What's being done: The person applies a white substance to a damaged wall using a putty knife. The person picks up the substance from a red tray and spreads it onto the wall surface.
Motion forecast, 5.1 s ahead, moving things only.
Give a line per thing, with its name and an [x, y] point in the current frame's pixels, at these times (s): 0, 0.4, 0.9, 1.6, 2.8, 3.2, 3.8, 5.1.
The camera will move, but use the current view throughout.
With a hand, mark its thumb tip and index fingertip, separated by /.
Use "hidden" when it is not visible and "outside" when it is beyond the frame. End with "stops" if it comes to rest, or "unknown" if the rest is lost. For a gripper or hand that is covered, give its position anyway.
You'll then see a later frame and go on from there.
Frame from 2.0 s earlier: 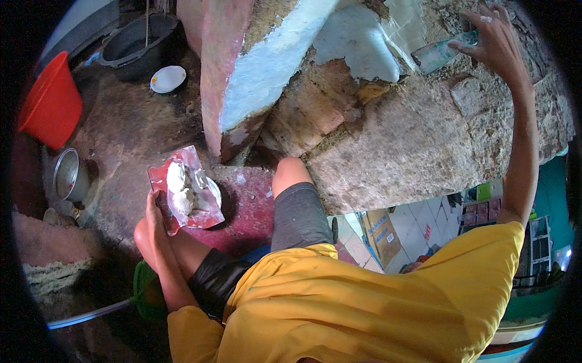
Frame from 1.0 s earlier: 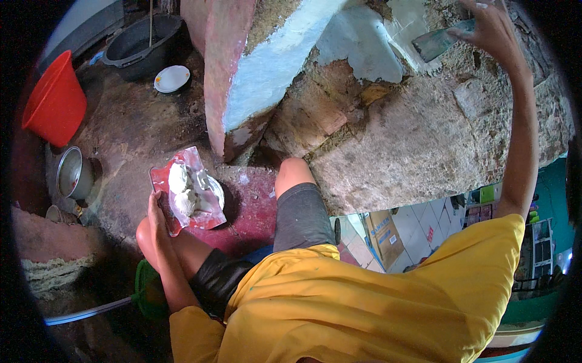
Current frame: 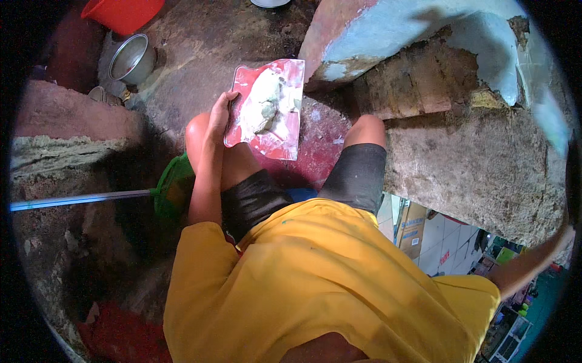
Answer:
putty knife with teal handle: [464, 83] [364, 95] [364, 128] [405, 132] [400, 142] [542, 130] [543, 123] [538, 119]
red putty tray: [266, 107] [291, 117] [280, 113] [286, 159] [292, 123] [284, 123] [286, 127] [287, 129]
left hand: [236, 88]/[247, 93] [248, 102]/[243, 123] [231, 104]/[236, 116] [268, 108]/[272, 119] [258, 98]/[271, 102] [255, 104]/[268, 104] [256, 106]/[266, 104] [258, 109]/[271, 105]

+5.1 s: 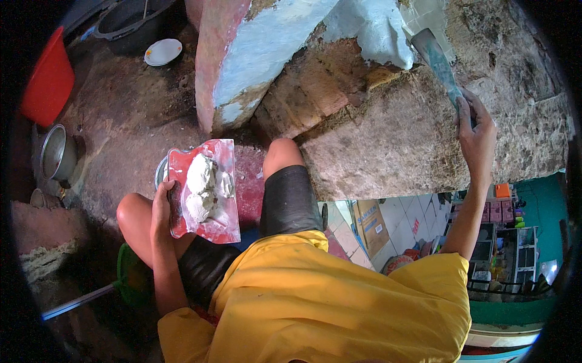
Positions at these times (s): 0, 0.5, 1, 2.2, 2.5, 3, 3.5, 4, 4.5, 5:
putty knife with teal handle: [442, 69] [441, 92] [412, 84] [441, 84] [437, 72] [436, 78] [445, 98] [432, 84] [440, 96] [429, 79]
right hand: [463, 103]/[464, 93] [433, 120]/[443, 110] [398, 111]/[412, 101] [449, 116]/[456, 100] [450, 104]/[454, 86] [445, 107]/[451, 90] [448, 128]/[456, 114] [438, 115]/[445, 98] [442, 128]/[450, 113] [432, 109]/[441, 93]

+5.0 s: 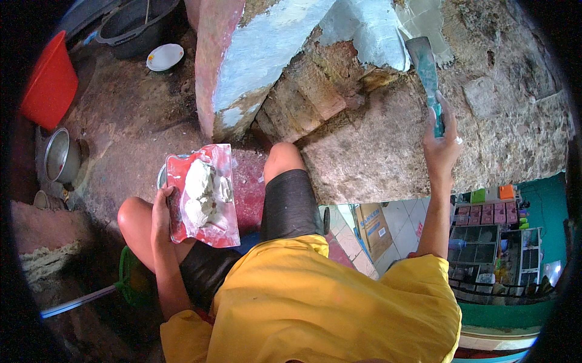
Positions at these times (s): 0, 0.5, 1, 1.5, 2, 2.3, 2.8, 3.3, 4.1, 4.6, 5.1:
putty knife with teal handle: [428, 81] [425, 78] [427, 87] [433, 93] [433, 88] [430, 83] [434, 79] [430, 72] [425, 69] [436, 79] [426, 67]
right hand: [432, 111]/[441, 95] [428, 107]/[437, 91] [430, 116]/[439, 101] [435, 125]/[444, 110] [437, 119]/[445, 104] [436, 114]/[444, 99] [438, 109]/[446, 94] [435, 103]/[442, 88] [431, 102]/[439, 85] [441, 111]/[447, 94] [442, 95]/[444, 78]

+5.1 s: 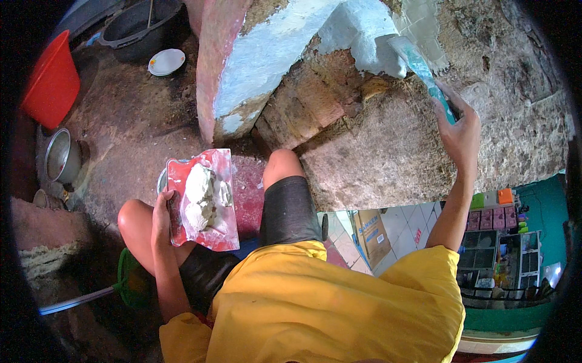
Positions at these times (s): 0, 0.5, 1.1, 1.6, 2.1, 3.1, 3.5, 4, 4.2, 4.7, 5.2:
putty knife with teal handle: [423, 74] [425, 76] [426, 74] [435, 91] [440, 107] [426, 85] [430, 86] [428, 79] [436, 93] [426, 80] [435, 96]
right hand: [439, 101]/[441, 84] [443, 104]/[444, 86] [448, 104]/[449, 87] [451, 123]/[454, 104] [454, 136]/[457, 119] [441, 115]/[446, 97] [443, 116]/[448, 99] [445, 106]/[447, 88] [454, 123]/[456, 105] [444, 111]/[446, 90] [449, 135]/[451, 114]

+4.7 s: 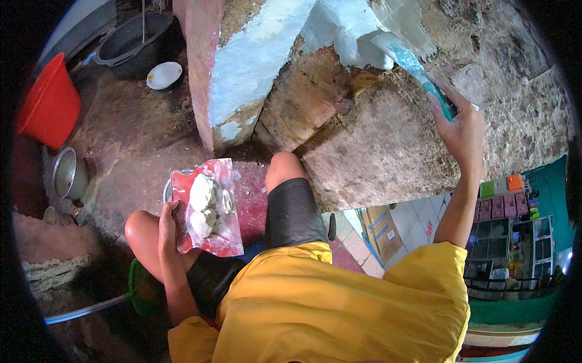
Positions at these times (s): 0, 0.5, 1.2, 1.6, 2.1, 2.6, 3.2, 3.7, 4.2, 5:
putty knife with teal handle: [415, 70] [425, 86] [269, 181] [281, 174] [373, 116] [411, 52] [414, 46] [410, 58] [422, 76] [412, 59]
red putty tray: [206, 207] [207, 206] [213, 206] [209, 205] [187, 200] [190, 202] stops
left hand: [175, 202]/[185, 194] [177, 200]/[187, 194] [165, 195]/[181, 194] [167, 188]/[173, 205] [158, 209]/[159, 220] [155, 206]/[159, 224] [158, 198]/[167, 211] [157, 197]/[166, 207] [155, 204]/[164, 212] [158, 200]/[166, 204]
right hand: [436, 100]/[437, 78] [444, 124]/[444, 102] [297, 194]/[292, 178] [306, 196]/[304, 178] [394, 147]/[395, 127] [441, 90]/[434, 67] [438, 103]/[429, 67] [425, 112]/[419, 79] [439, 131]/[433, 97] [426, 112]/[423, 79]

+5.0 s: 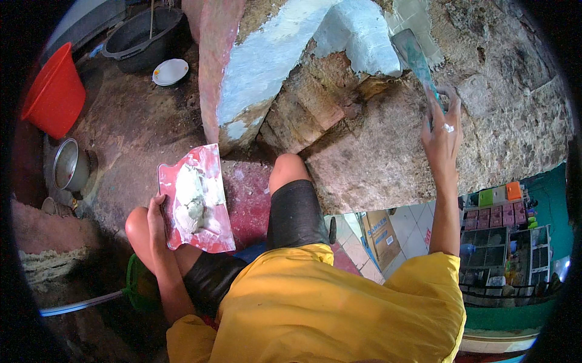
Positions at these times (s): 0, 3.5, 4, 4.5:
putty knife with teal handle: [419, 66] [428, 94] [427, 89] [423, 78]
right hand: [431, 119]/[430, 86] [433, 146]/[435, 119] [432, 143]/[434, 115] [430, 133]/[431, 103]

